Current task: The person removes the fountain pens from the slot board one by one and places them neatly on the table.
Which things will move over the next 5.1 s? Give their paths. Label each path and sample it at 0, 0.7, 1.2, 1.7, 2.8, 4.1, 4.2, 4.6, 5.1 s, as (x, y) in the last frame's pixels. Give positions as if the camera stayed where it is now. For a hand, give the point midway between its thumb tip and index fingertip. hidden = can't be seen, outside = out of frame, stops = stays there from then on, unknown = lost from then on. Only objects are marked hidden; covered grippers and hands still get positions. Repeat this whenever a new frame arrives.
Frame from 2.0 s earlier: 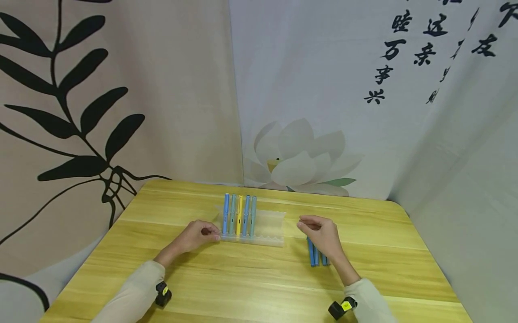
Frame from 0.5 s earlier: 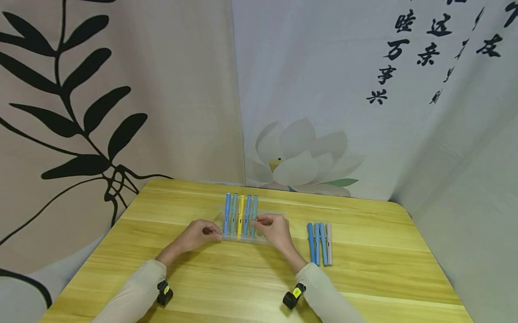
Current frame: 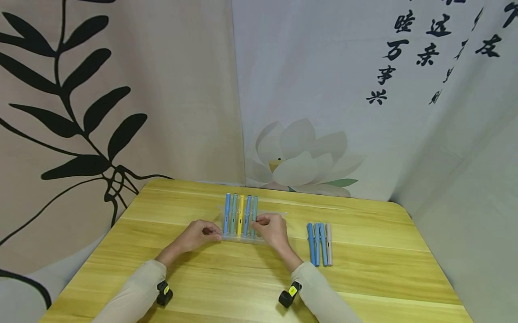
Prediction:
pale green fountain pen: (255, 216) (255, 213) (258, 210) (269, 212) (304, 217) (327, 228) (329, 229) (333, 234) (337, 241)
right hand: (247, 221) (247, 217) (252, 213) (263, 214) (297, 219) (322, 229) (323, 230) (327, 235) (332, 241)

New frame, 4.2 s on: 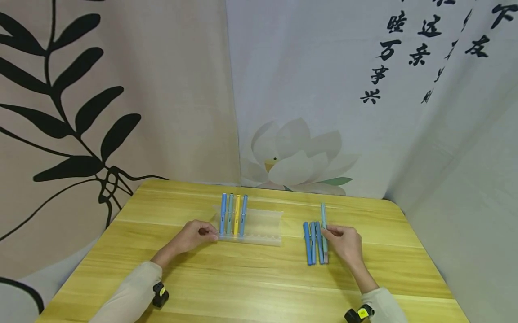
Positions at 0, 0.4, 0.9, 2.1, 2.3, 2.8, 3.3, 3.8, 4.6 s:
pale green fountain pen: (325, 227) (329, 232) (333, 239) (332, 243) stops
right hand: (319, 228) (323, 233) (328, 240) (328, 238) (324, 232) (302, 224) (278, 220) (256, 222) (239, 220)

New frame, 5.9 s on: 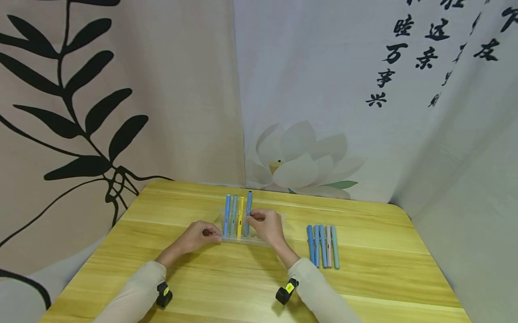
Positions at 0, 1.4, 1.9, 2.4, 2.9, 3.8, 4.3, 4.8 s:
light blue fountain pen: (248, 214) (285, 215) (304, 218) (323, 223) (340, 231) (347, 247) (345, 248) (341, 248)
right hand: (242, 216) (279, 217) (298, 219) (317, 223) (334, 231) (342, 247) (339, 247) (340, 242)

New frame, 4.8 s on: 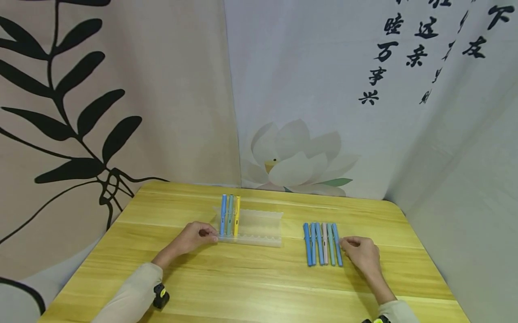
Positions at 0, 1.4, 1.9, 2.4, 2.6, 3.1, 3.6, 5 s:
yellow fountain pen: (237, 217) (237, 217) (237, 217) (237, 217) (237, 217) (237, 217) (237, 217) (247, 211)
right hand: (336, 239) (280, 218) (259, 220) (244, 222) (240, 222) (231, 221) (231, 221) (241, 214)

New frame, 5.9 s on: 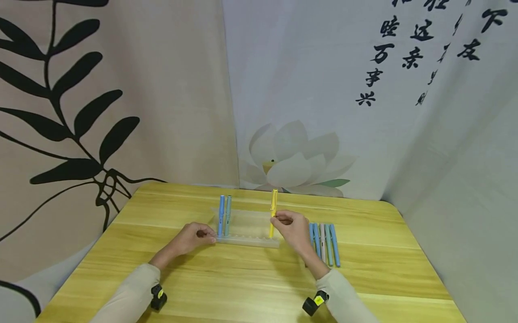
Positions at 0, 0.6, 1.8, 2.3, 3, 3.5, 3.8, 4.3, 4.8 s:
yellow fountain pen: (274, 214) (293, 216) (333, 228) (344, 235) (343, 244) stops
right hand: (267, 216) (287, 219) (328, 229) (339, 237) (338, 245) (337, 245) (337, 244) (324, 230) (296, 221)

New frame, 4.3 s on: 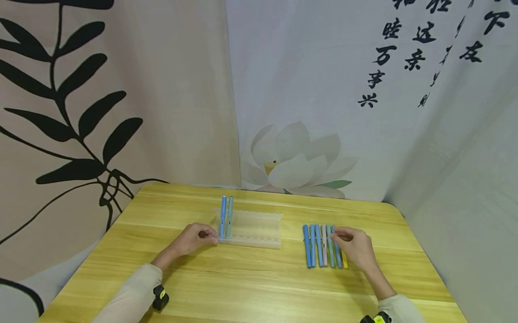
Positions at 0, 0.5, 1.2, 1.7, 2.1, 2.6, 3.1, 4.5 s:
pale green fountain pen: (230, 217) (230, 217) (230, 217) (230, 217) (230, 217) (230, 217) (230, 217) (250, 210)
right hand: (326, 231) (298, 222) (257, 221) (239, 224) (231, 223) (225, 221) (223, 222) (244, 212)

